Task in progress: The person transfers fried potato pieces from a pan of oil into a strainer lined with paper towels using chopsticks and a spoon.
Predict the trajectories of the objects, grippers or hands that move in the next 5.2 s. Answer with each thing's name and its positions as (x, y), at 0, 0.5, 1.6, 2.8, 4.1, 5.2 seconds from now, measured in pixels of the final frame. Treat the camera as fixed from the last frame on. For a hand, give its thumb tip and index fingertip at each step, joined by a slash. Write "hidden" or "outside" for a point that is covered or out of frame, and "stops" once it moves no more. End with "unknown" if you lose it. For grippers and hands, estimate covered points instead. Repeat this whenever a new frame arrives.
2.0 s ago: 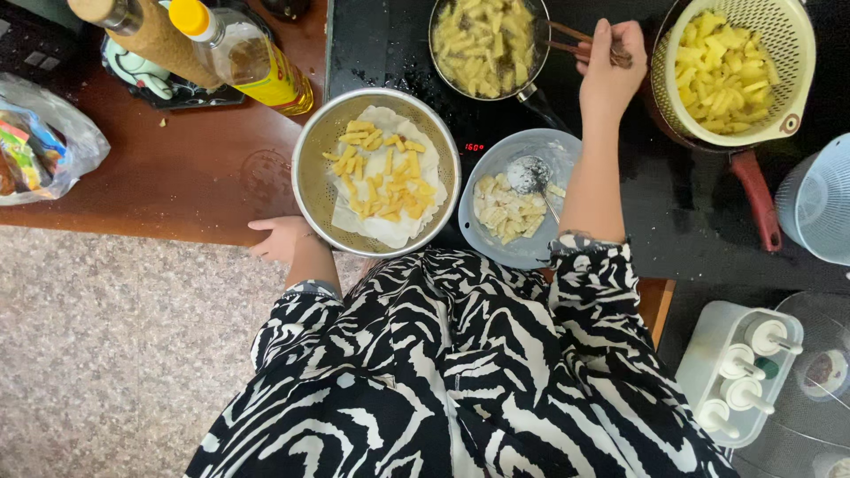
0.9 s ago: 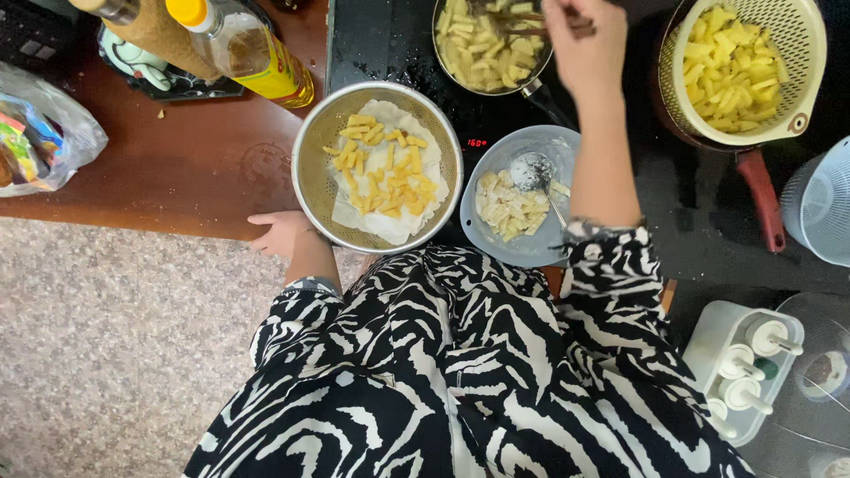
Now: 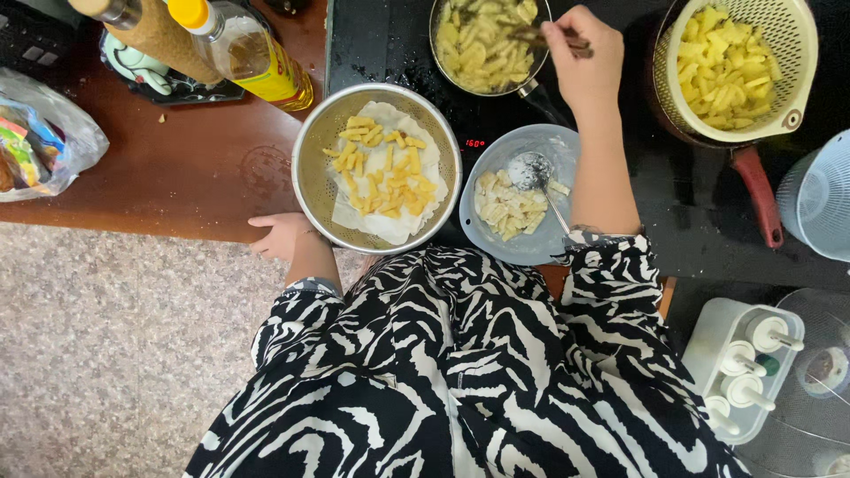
pair of brown wooden chopsticks: (542, 36) (564, 25) (601, 36) (431, 146) (424, 179) (414, 188)
right hand: (548, 24)/(558, 43) (580, 4)/(583, 36) (617, 16)/(616, 36) (433, 141)/(440, 147) (425, 178)/(428, 182) (416, 197)/(425, 200)

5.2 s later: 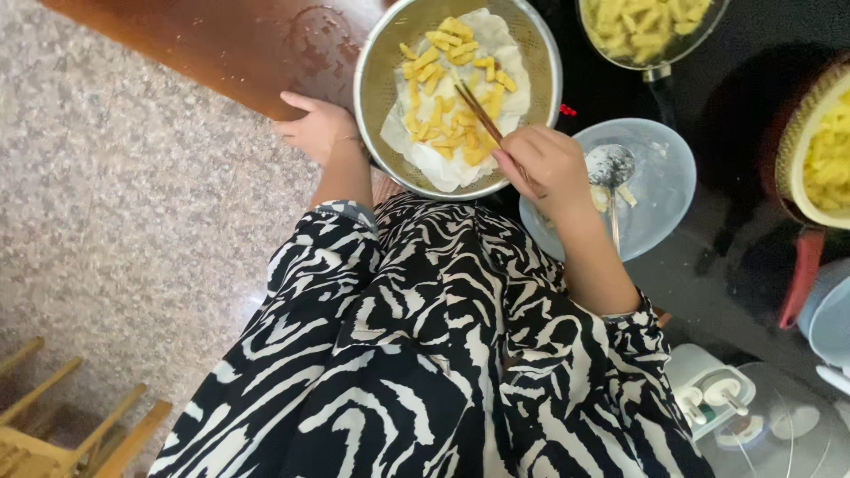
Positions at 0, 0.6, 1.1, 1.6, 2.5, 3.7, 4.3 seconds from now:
pair of brown wooden chopsticks: (498, 135) (712, 85) (716, 100) (687, 91) (676, 94) stops
right hand: (496, 148)/(504, 155) (728, 76)/(723, 99) (740, 82)/(726, 103) (694, 85)/(693, 111) (682, 88)/(677, 112) stops

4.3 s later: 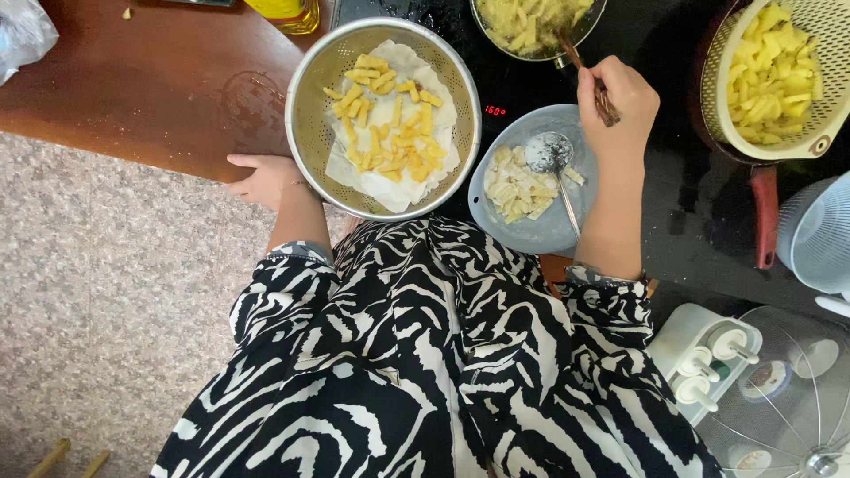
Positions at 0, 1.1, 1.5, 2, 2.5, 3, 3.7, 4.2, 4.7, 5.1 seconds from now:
right hand: (588, 69)/(591, 91) (586, 70)/(591, 93) (585, 69)/(590, 94) (586, 68)/(592, 93) (586, 65)/(591, 95) (588, 67)/(593, 94) (585, 68)/(593, 97) (585, 68)/(593, 97) (585, 68)/(591, 95) (607, 59)/(608, 81)

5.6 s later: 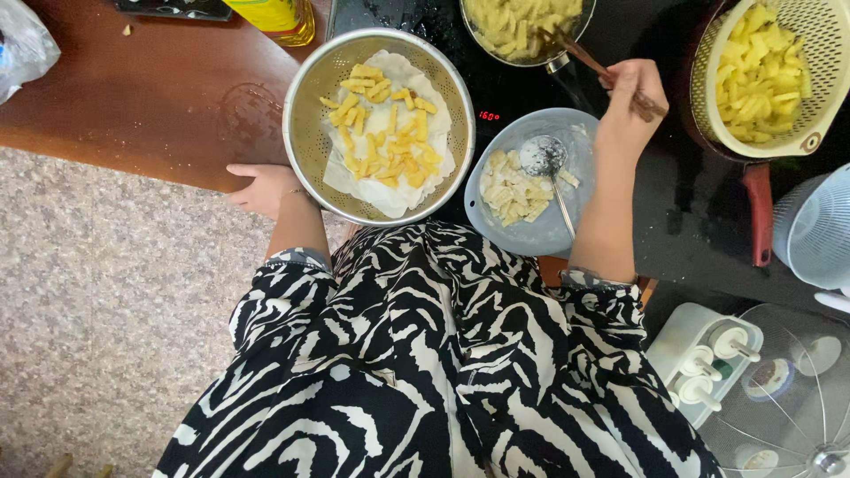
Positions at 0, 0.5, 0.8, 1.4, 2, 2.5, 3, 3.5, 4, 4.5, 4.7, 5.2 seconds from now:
pair of brown wooden chopsticks: (602, 70) (637, 81) (649, 85) (592, 70) (555, 79) (617, 23) (570, 23) (603, 18) (610, 20) (585, 48) (565, 63) (570, 45)
right hand: (634, 66)/(609, 75) (677, 66)/(652, 84) (691, 71)/(666, 89) (609, 59)/(604, 82) (550, 84)/(553, 87) (617, 11)/(615, 21) (579, 14)/(570, 26) (602, 7)/(598, 16) (633, 4)/(618, 24) (592, 30)/(570, 48) (553, 54)/(556, 80) (573, 41)/(569, 57)

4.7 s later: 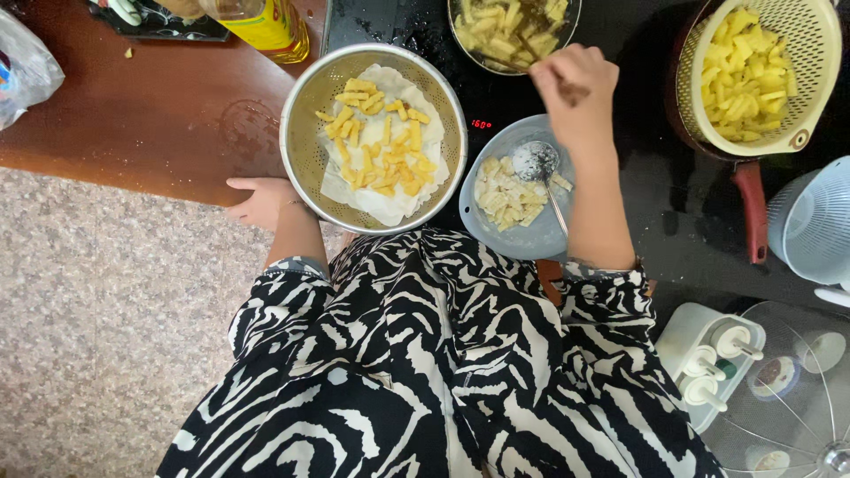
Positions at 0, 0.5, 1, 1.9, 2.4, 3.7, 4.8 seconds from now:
pair of brown wooden chopsticks: (551, 72) (556, 55) (551, 38) (565, 51) (567, 73) (470, 145) (555, 95)
right hand: (539, 63)/(544, 88) (558, 50)/(556, 65) (559, 28)/(566, 52) (575, 37)/(578, 64) (575, 66)/(578, 85) (469, 143)/(472, 145) (534, 77)/(538, 89)

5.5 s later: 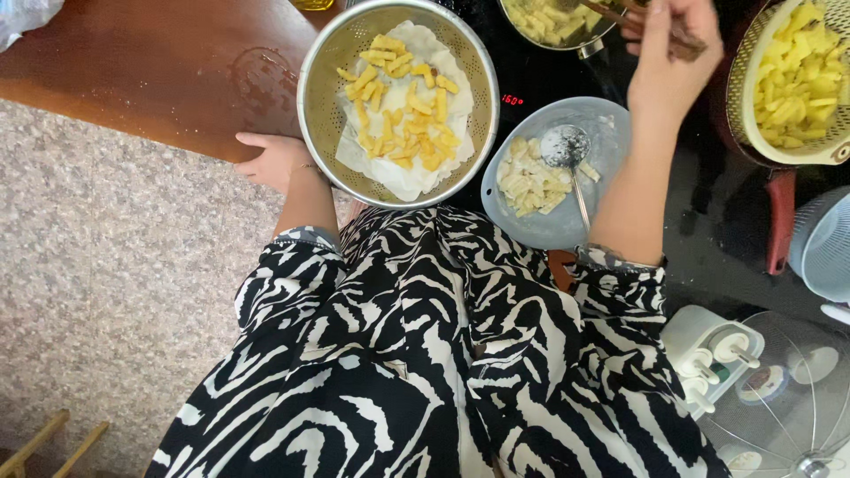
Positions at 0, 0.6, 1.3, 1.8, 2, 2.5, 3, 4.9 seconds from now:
pair of brown wooden chopsticks: (636, 24) (642, 23) (671, 15) (680, 14) (661, 11) (641, 16) (631, 17) (636, 10)
right hand: outside/(655, 9) (675, 2)/(659, 16) outside/(659, 8) outside/(669, 29) outside/(658, 17) outside/(641, 24) outside/(634, 34) outside/(642, 20)

